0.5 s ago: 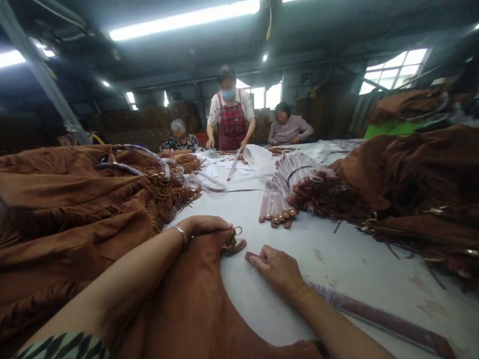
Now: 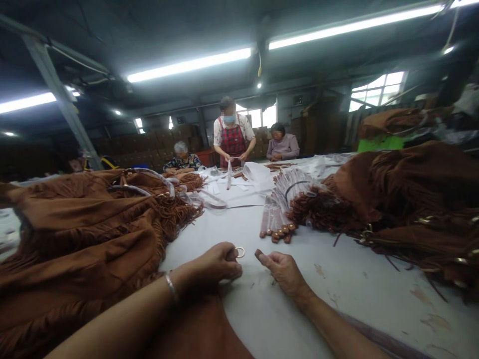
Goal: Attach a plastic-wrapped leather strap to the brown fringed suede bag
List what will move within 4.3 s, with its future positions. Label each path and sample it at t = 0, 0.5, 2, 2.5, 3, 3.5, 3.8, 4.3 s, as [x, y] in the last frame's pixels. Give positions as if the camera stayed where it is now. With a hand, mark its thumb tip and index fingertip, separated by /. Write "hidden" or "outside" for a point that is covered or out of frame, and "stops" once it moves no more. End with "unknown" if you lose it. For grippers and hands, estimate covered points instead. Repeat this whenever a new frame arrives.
brown fringed suede bag: [198, 334] [214, 346] [219, 358] outside outside outside outside outside
plastic-wrapped leather strap: [359, 327] [348, 320] [316, 291] [324, 310] [323, 312] [341, 316] [337, 312] [336, 306]
left hand: [242, 267]/[236, 262] [243, 267]/[238, 263] [244, 284]/[238, 284] [244, 290]/[238, 288] [243, 297]/[239, 292] [257, 305]/[247, 292] [249, 301]/[247, 296] [252, 294]/[241, 289]
right hand: [259, 253]/[271, 267] [252, 259]/[263, 271] [252, 282]/[261, 287] [248, 281]/[260, 286] [248, 284]/[256, 290] [253, 282]/[261, 283] [252, 284]/[260, 286] [252, 277]/[261, 281]

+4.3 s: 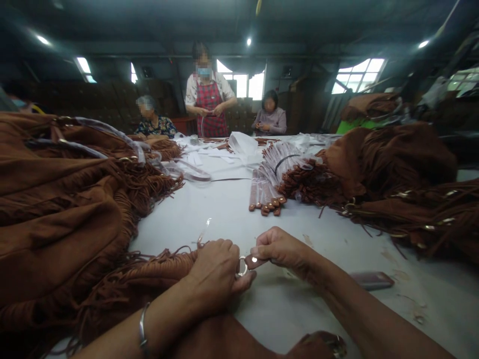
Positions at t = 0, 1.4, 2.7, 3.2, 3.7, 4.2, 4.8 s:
brown fringed suede bag: [206, 334] [197, 330] [200, 349] [195, 332] [193, 341] [193, 347] [211, 338]
plastic-wrapped leather strap: [349, 280] [302, 300] [310, 261] [349, 317] [349, 306] [309, 264] [289, 253]
left hand: [248, 269]/[234, 264] [245, 264]/[236, 260] [252, 294]/[241, 282] [243, 260]/[240, 256] [241, 271]/[238, 267] [250, 288]/[248, 269] [251, 281]/[246, 273]
right hand: [250, 254]/[260, 257] [243, 253]/[251, 265] [250, 273]/[259, 277] [246, 249]/[256, 260] [239, 243]/[247, 246] [238, 244]/[241, 244] [289, 232]/[279, 234]

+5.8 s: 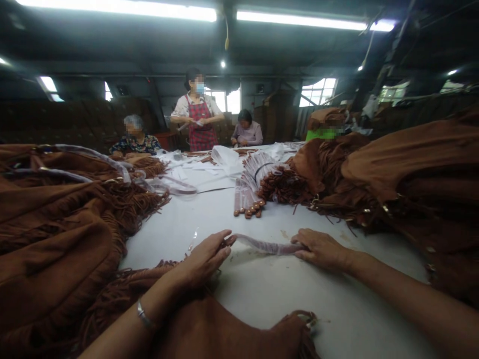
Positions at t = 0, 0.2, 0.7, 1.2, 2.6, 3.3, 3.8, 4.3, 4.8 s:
brown fringed suede bag: [198, 329] [205, 334] [212, 339] [202, 335] [204, 355] [191, 329] [185, 336] [172, 342] outside
plastic-wrapped leather strap: [273, 248] [287, 254] [269, 217] [277, 221] [270, 244] [250, 240] [249, 247] [253, 259] [255, 263]
left hand: [230, 248]/[234, 235] [231, 241]/[237, 239] [256, 232]/[248, 244] [292, 268]/[289, 287] [278, 289]/[257, 242] [267, 297]/[265, 287] [275, 308]/[270, 302] [261, 297]/[255, 297] [269, 292]/[255, 287]
right hand: [300, 254]/[294, 247] [304, 262]/[307, 261] [271, 220]/[275, 228] [282, 221]/[285, 229] [280, 235]/[280, 251] [264, 245]/[267, 259] [261, 274]/[266, 276] [259, 271]/[268, 275] [264, 277]/[270, 279]

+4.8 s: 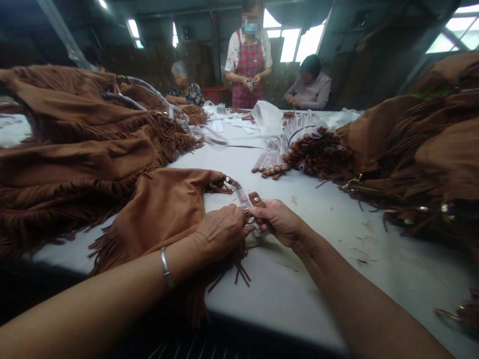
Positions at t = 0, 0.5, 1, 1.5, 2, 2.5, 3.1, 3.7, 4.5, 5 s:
brown fringed suede bag: [165, 227] [165, 205] [165, 211] [160, 211] [158, 208] [162, 207] stops
plastic-wrapped leather strap: [243, 197] [240, 193] [242, 197] [237, 199] [236, 199] [237, 196] [236, 195] [230, 191] [239, 195] [237, 198]
left hand: [250, 225]/[241, 219] [245, 228]/[240, 224] [247, 240]/[242, 231] [246, 243]/[240, 233] [245, 241]/[242, 230] [243, 221]/[238, 218] [243, 228]/[240, 223] [240, 214]/[234, 209] [243, 225]/[240, 221] [242, 232]/[242, 226]
right hand: [246, 209]/[253, 215] [255, 193]/[257, 209] [249, 207]/[253, 222] [245, 212]/[261, 223] [246, 210]/[258, 223] [257, 195]/[261, 210] [242, 210]/[249, 218] [242, 199]/[250, 210] [249, 198]/[252, 212] [246, 205]/[255, 218]

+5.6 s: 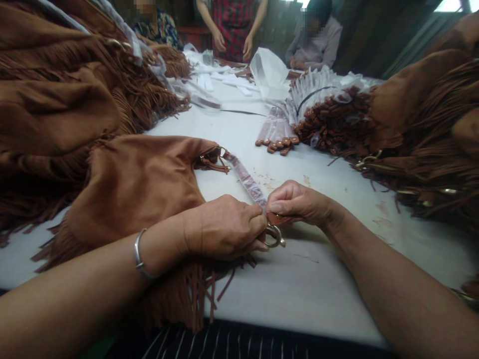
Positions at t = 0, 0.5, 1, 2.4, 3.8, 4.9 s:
brown fringed suede bag: [142, 202] [141, 197] [139, 195] [133, 200] stops
left hand: [266, 246]/[261, 226] [265, 250]/[254, 233] [258, 245]/[255, 237] [255, 232]/[251, 230] stops
right hand: [270, 208]/[279, 219] [268, 214]/[278, 228] [268, 221]/[271, 230] [272, 227]/[275, 229] [270, 235]/[271, 239] [264, 241]/[273, 245]

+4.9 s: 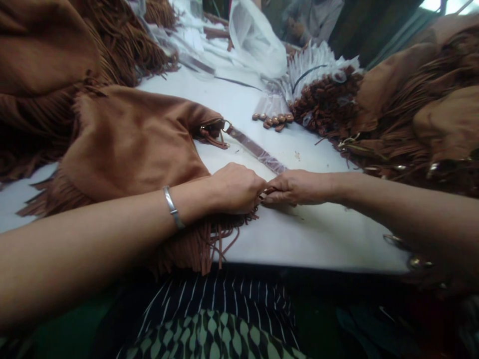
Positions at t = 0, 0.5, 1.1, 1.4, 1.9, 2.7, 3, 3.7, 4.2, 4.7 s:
brown fringed suede bag: [138, 158] [142, 164] [147, 168] [152, 170] [142, 171] [143, 165] [144, 166] [146, 157] [153, 159] [157, 159]
plastic-wrapped leather strap: [262, 155] [264, 154] [270, 146] [267, 150] [263, 158] [250, 145] [263, 152] [264, 141] stops
left hand: [257, 193]/[252, 193] [264, 198]/[257, 189] [268, 187]/[260, 183] [269, 183]/[257, 177] [263, 190]/[259, 184] [267, 190]/[271, 181] [268, 184]/[273, 167] [276, 180]/[259, 178] [277, 191]/[258, 185] [277, 179]/[260, 174]
right hand: [267, 201]/[274, 204] [276, 192]/[275, 188] [275, 171]/[284, 177] [279, 166]/[282, 175] [280, 183]/[274, 193] [298, 160]/[283, 175] [297, 154]/[290, 171] [278, 139]/[275, 153] [275, 149]/[283, 165] [275, 151]/[278, 166]

